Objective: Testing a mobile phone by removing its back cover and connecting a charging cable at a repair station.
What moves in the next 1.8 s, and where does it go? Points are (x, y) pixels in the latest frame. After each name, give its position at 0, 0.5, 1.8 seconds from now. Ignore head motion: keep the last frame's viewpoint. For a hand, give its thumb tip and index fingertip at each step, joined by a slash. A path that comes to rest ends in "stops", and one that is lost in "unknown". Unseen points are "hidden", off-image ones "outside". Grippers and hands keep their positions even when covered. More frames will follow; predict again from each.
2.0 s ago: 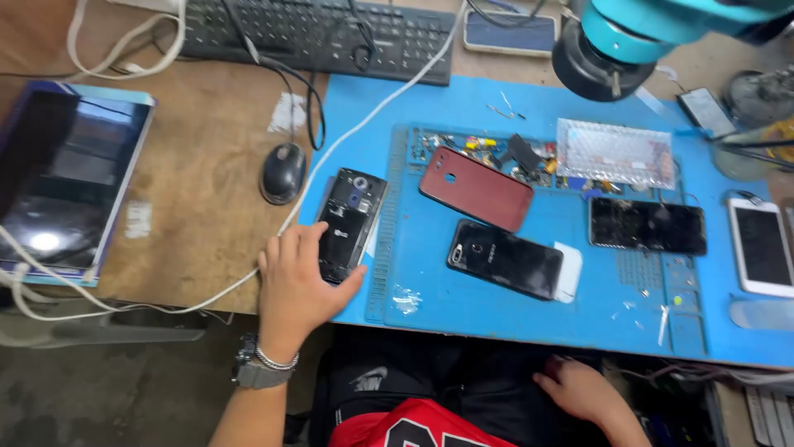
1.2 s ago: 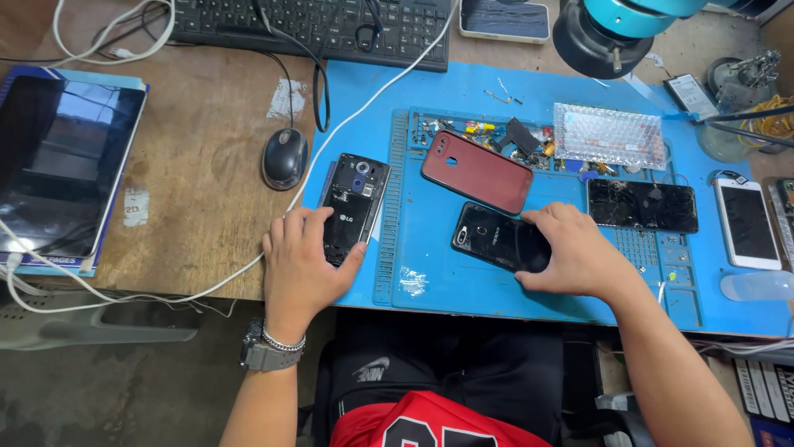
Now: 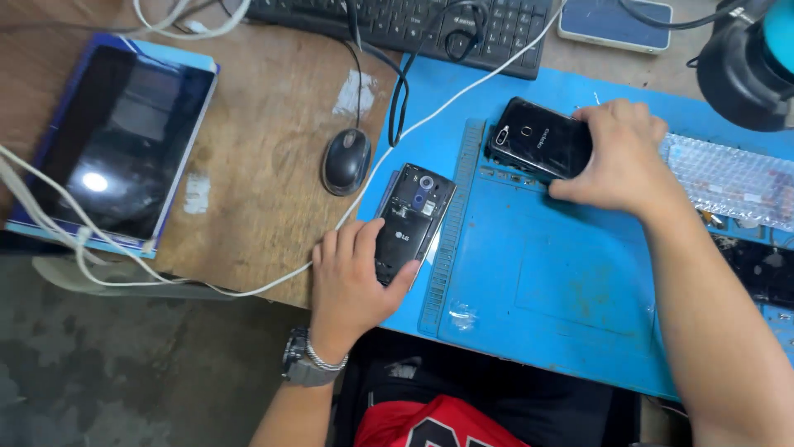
LG phone without back cover: (409, 223) (409, 215) (566, 269)
left hand: (416, 264)/(381, 225) (424, 264)/(373, 210) (538, 338)/(584, 251)
right hand: (553, 189)/(576, 117) (597, 292)/(627, 243) (629, 312)/(656, 290)

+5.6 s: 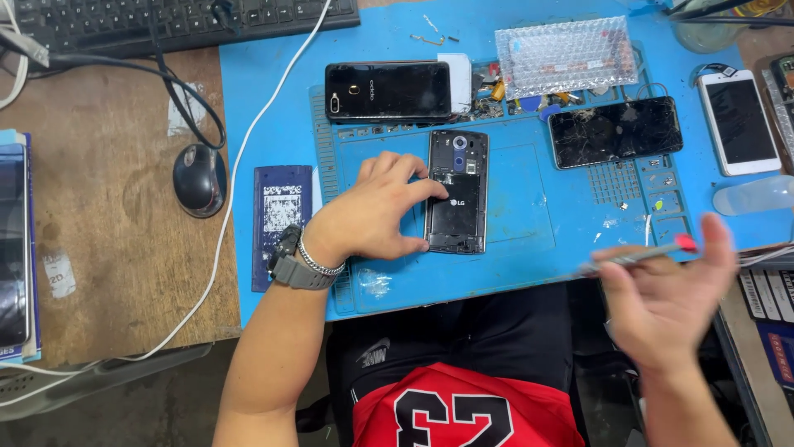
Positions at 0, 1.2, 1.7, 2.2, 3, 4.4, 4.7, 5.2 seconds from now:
LG phone without back cover: (457, 192) (462, 178) (447, 124) (423, 185) (448, 171) (437, 159) (449, 154) (453, 169)
white charging cable: hidden hidden hidden hidden hidden (727, 280) (683, 300) (704, 325)
left hand: (424, 253)/(443, 195) (475, 257)/(494, 218) (407, 164)/(415, 133) (427, 213)/(410, 172) (446, 198)/(447, 165) (438, 185)/(437, 148) (451, 179)/(453, 143) (441, 164)/(451, 163)
right hand: (613, 271)/(700, 225) outside unknown

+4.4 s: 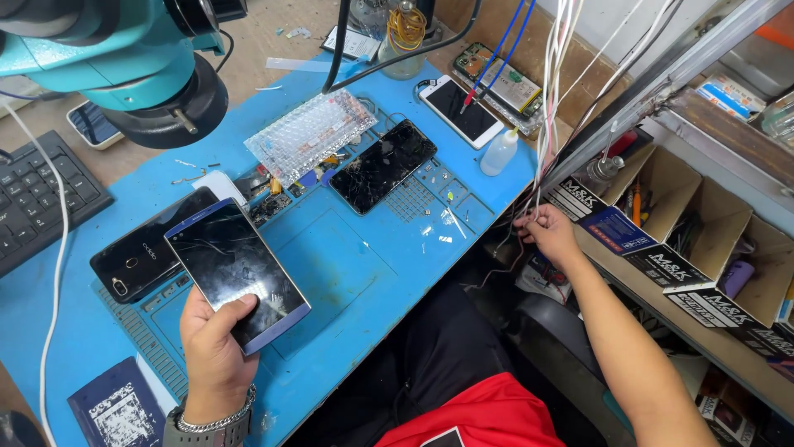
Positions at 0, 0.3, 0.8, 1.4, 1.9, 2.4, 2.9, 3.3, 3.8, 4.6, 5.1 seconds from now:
LG phone without back cover: (237, 276) (238, 270) (251, 279) (387, 292) (271, 251) (265, 262) (249, 309) (249, 301) (241, 306) (241, 301) (240, 293)
white charging cable: (538, 205) (529, 234) (520, 261) (580, 276) (553, 242) (540, 183) (516, 249) (506, 249) (515, 236) (505, 248) (505, 248)
left hand: (250, 297)/(235, 265) (247, 291)/(241, 256) (234, 283)/(248, 274) (373, 296)/(384, 284) (285, 258)/(277, 241) (280, 267)/(267, 249) (209, 290)/(244, 277) (233, 297)/(245, 244) (279, 317)/(229, 257) (270, 287)/(154, 247) (292, 298)/(156, 250)
right hand: (526, 221)/(531, 220) (507, 256)/(506, 259) (488, 274)/(471, 285) (526, 302)/(518, 290) (530, 285)/(531, 286) (524, 205)/(528, 218) (503, 281)/(514, 294) (491, 298)/(494, 308) (496, 289)/(497, 297) (490, 299)/(497, 303) (490, 299)/(497, 302)

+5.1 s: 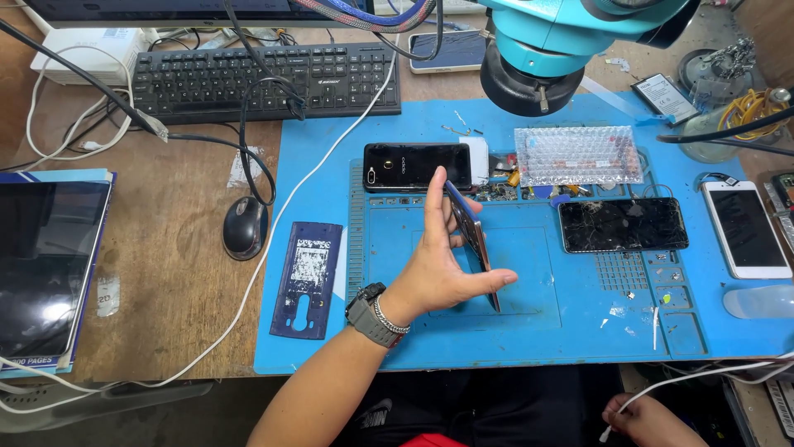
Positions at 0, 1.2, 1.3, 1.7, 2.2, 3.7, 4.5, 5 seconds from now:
LG phone without back cover: (473, 242) (485, 257) (472, 263) (443, 274) (453, 232) (437, 261) (439, 271) (484, 315)
left hand: (508, 277)/(441, 169) (497, 265)/(505, 235) (480, 246)/(488, 226) (428, 217)/(451, 238) (417, 206)/(441, 197) (441, 219)/(472, 223) (419, 224)/(489, 245) (467, 374)/(527, 303)

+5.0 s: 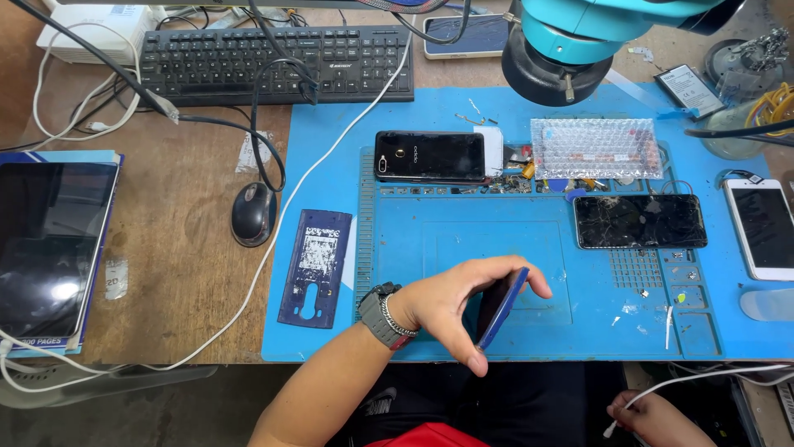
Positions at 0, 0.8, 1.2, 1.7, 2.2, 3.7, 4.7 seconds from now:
LG phone without back cover: (499, 308) (470, 273) (466, 271) (465, 272) (459, 263) (499, 257) (495, 267)
white charging cable: (667, 382) (667, 382) (666, 381) (666, 382) (666, 375) (620, 340) (615, 365)
left hand: (481, 368)/(543, 297) (447, 237)/(511, 202) (430, 201)/(495, 189) (425, 199)/(472, 199) (436, 205)/(474, 185) (486, 205)/(474, 201) (493, 247)/(491, 219)
right hand: (607, 405)/(620, 418) (608, 405)/(619, 420) (607, 406)/(617, 421) (609, 403)/(614, 419) (611, 395)/(608, 422) (514, 313)/(520, 310) (509, 329)/(503, 301)

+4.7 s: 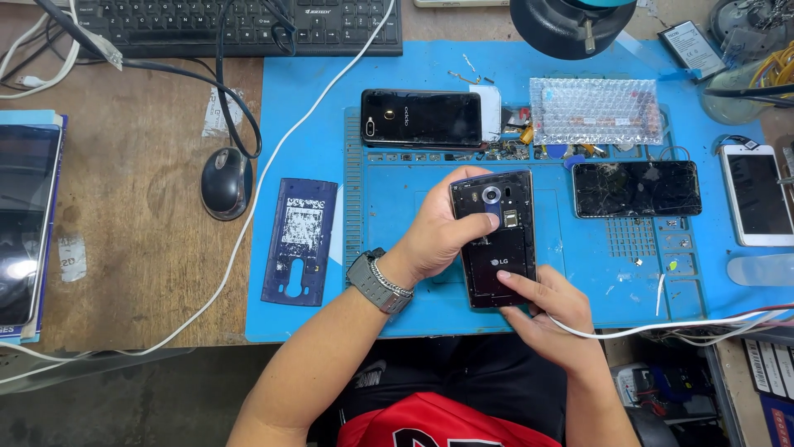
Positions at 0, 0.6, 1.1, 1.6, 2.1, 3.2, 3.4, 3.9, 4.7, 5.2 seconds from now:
LG phone without back cover: (495, 240) (489, 237) (472, 267) (473, 291) (474, 296) (510, 241) stops
white charging cable: (614, 335) (611, 337) (619, 343) (623, 346) (628, 348) (630, 304) (631, 301) stops
left hand: (495, 219)/(493, 188) (493, 215)/(496, 162) (455, 221)/(493, 195) (465, 276)/(467, 251) (464, 293)/(471, 268) (468, 162)/(430, 211) (466, 161)/(431, 214) (446, 161)/(468, 202) (448, 158)/(465, 169) (461, 159)/(478, 179)
right hand: (506, 301)/(501, 274) (505, 303)/(508, 264) (497, 323)/(498, 283) (497, 341)/(496, 297) (499, 345)/(497, 302) (569, 272)/(549, 299) (574, 270)/(547, 291) (579, 268)/(547, 275) (586, 267)/(550, 261) (573, 269)/(550, 255)

